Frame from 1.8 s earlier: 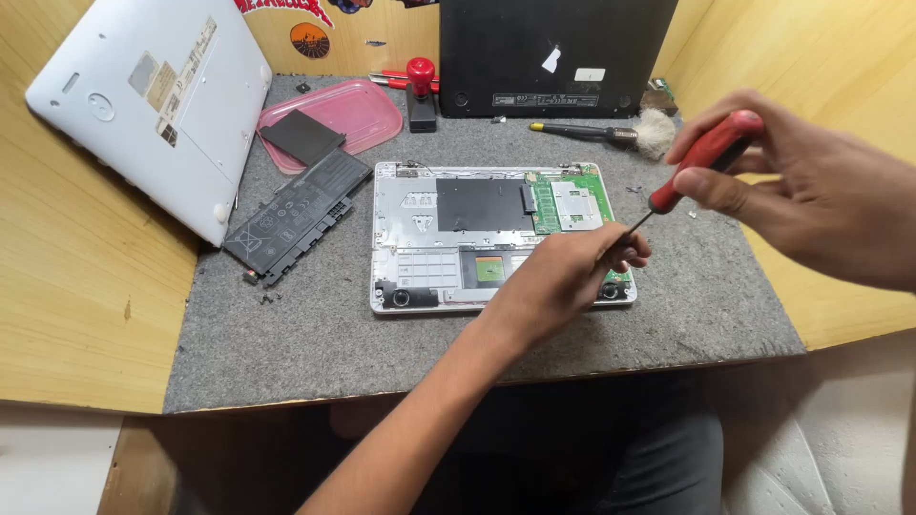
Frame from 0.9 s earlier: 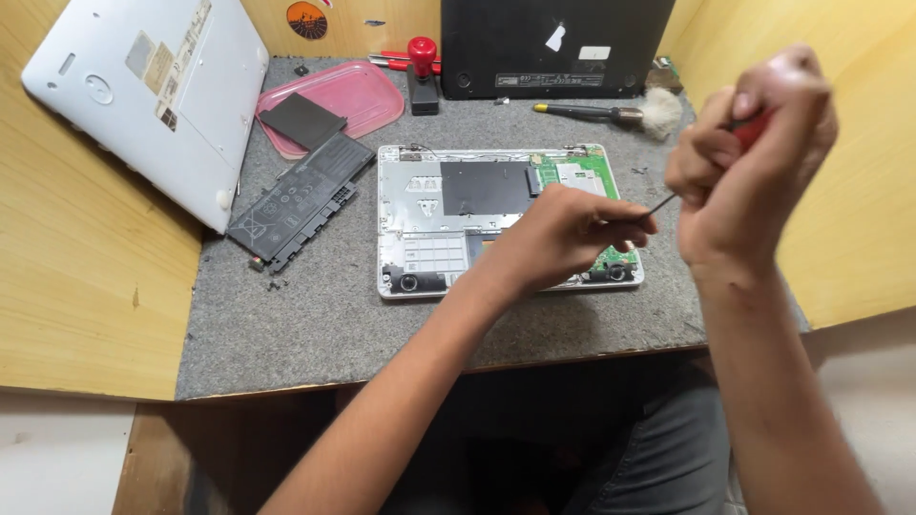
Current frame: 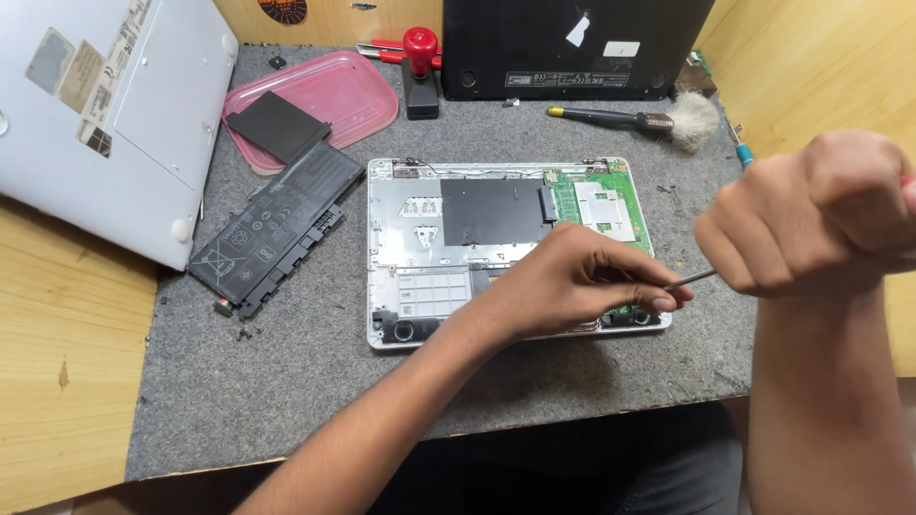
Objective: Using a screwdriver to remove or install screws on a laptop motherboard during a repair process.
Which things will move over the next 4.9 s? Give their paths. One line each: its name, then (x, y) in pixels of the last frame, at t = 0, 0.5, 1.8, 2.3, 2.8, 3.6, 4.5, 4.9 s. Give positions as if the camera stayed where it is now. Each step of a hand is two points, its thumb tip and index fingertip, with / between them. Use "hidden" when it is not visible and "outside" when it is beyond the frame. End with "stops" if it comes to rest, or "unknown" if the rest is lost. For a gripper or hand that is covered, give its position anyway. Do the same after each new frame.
red-handled screwdriver: (747, 263) (740, 230) (734, 205) (753, 217) (702, 199) (751, 192) (736, 214) (760, 249)
left hand: (669, 316)/(690, 290) (658, 299)/(668, 281) (650, 296)/(648, 287) (656, 304)/(655, 288) (639, 292)/(641, 285) (641, 296)/(664, 273) (650, 298)/(659, 282) (654, 314)/(665, 298)
right hand: (894, 207)/(884, 247) (825, 125)/(762, 170) (887, 32)/(780, 78) (848, 89)/(830, 134) (758, 79)/(749, 137) (811, 80)/(867, 46) (874, 53)/(812, 163) (894, 247)/(890, 243)

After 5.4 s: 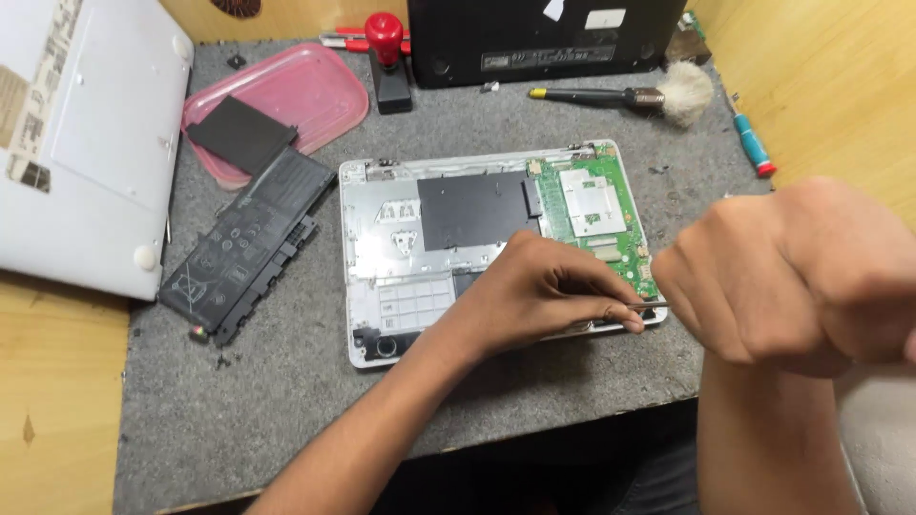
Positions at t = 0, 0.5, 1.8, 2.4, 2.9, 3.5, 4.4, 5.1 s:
red-handled screwdriver: (730, 302) outside (851, 249) (843, 246) (850, 246) (870, 260) (793, 206) (848, 244)
left hand: (633, 319)/(641, 306) (625, 344)/(645, 284) (624, 347)/(642, 287) (625, 347)/(643, 286) (625, 347)/(643, 287) (741, 301)/(763, 288) (724, 289)/(730, 270) (705, 305)/(724, 273)
right hand: (903, 308)/(863, 308) outside outside outside outside outside (801, 151)/(812, 143) (893, 248)/outside

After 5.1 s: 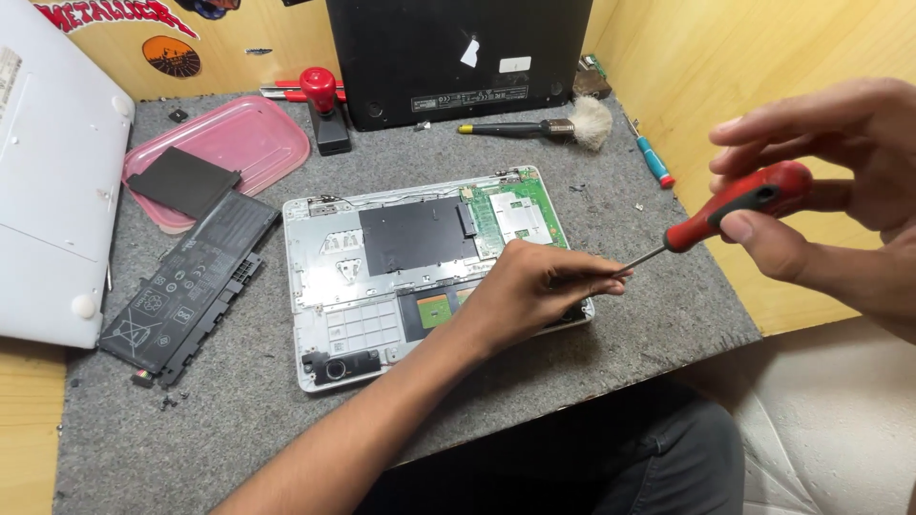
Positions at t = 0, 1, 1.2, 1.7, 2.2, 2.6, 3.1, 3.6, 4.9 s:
red-handled screwdriver: (698, 229) (714, 232) (708, 222) (675, 209) (669, 197) (690, 207) (697, 213) (724, 204) hidden
left hand: (615, 295)/(626, 266) (619, 303)/(622, 286) (617, 291)/(623, 282) (618, 293)/(596, 282) (619, 281)/(618, 273) (618, 287)/(622, 275) (616, 286)/(616, 275) (610, 273)/(605, 261) (567, 226)/(588, 219)
right hand: (729, 229)/(732, 130) (743, 211)/(751, 133) (755, 211)/(745, 130) (713, 203)/(743, 140) (697, 195)/(726, 93) (714, 194)/(736, 92) (705, 211)/(729, 151) (740, 184)/(759, 123) unknown

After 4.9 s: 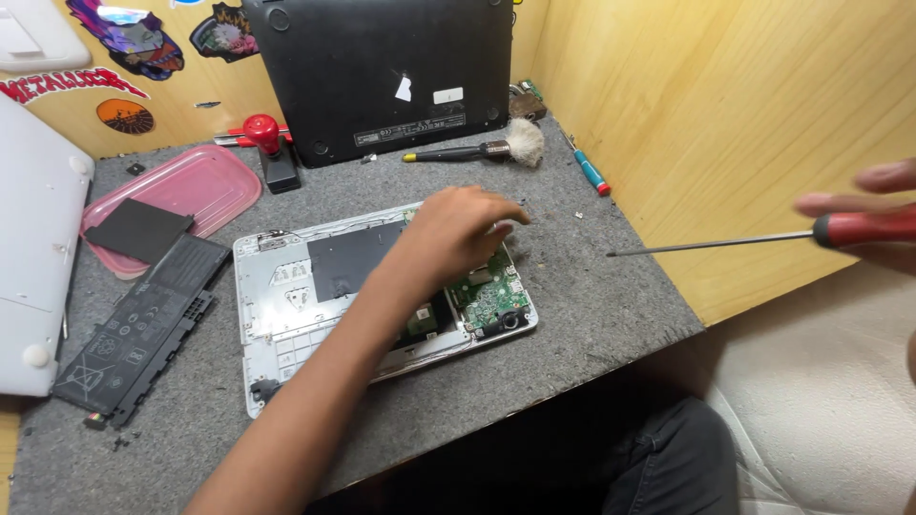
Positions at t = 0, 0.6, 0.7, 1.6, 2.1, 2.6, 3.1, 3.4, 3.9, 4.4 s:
red-handled screwdriver: hidden (549, 253) (544, 250) (549, 246) (553, 248) (549, 249) (538, 235) (532, 241) (527, 244) (530, 225)
left hand: (506, 235)/(526, 227) (469, 287)/(469, 261) (469, 288)/(470, 261) (469, 286)/(469, 260) (469, 285)/(470, 259) (469, 286)/(470, 259) (469, 286)/(470, 258) (468, 286)/(471, 259) (469, 287)/(471, 259) (490, 281)/(515, 266)

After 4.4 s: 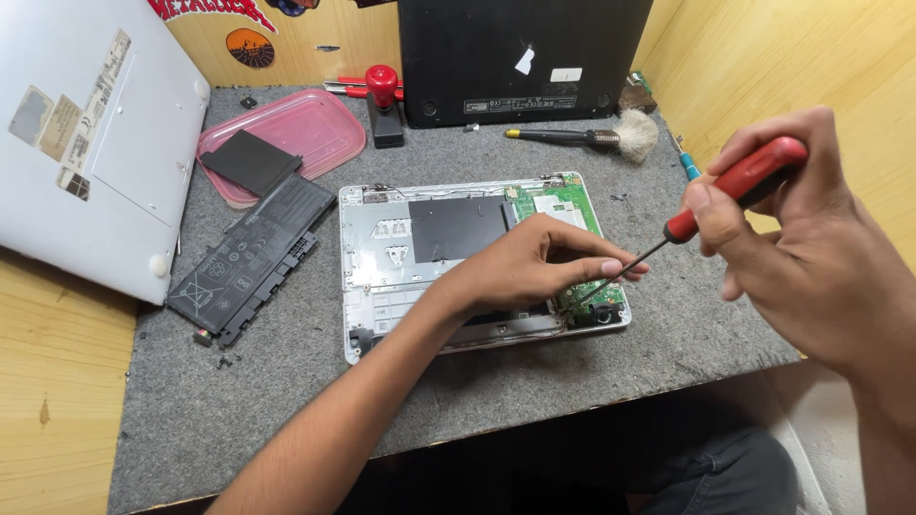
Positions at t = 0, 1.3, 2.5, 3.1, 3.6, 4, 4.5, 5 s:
red-handled screwdriver: (690, 220) (693, 250) (692, 219) (674, 238) (646, 200) (624, 190) (614, 162) (651, 205)
left hand: (619, 272)/(642, 261) (621, 293)/(626, 284) (631, 281)/(643, 267) (617, 288)/(624, 273) (612, 268)/(622, 251) (605, 262)/(613, 250) (598, 254)/(604, 244) (619, 284)/(626, 268)
right hand: (695, 194)/(735, 157) (800, 147)/(774, 201) (766, 121)/(761, 171) (724, 143)/(738, 189) (711, 88)/(696, 134) (681, 74)/(665, 126) (650, 54)/(643, 108) (714, 153)/(721, 192)

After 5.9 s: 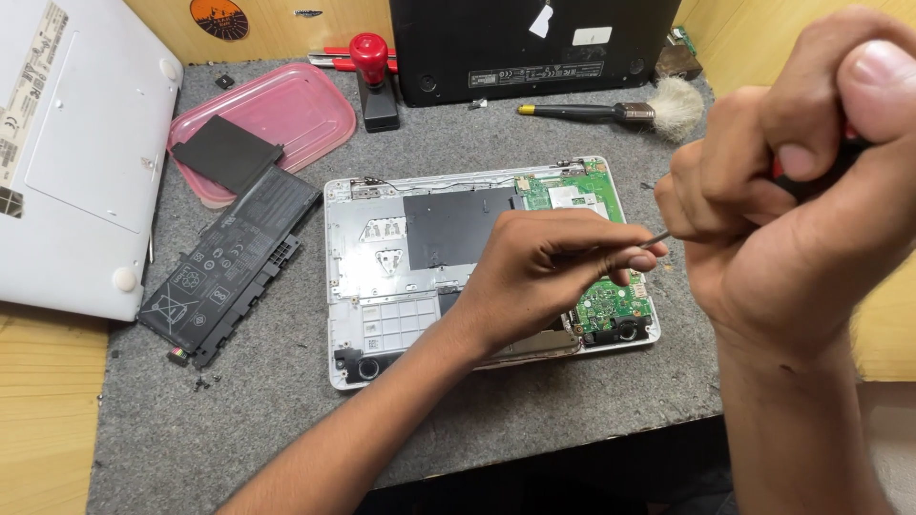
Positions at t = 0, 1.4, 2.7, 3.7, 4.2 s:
red-handled screwdriver: (716, 212) (609, 124) (611, 131) (610, 131) (599, 113)
left hand: (644, 265)/(658, 237) (579, 186)/(590, 174) (579, 192)/(591, 172) (579, 191)/(593, 173) (580, 195)/(585, 170)
right hand: (857, 68)/(805, 148) outside/(653, 44) (654, 3)/(661, 56) (660, 11)/(670, 66) outside/(619, 42)

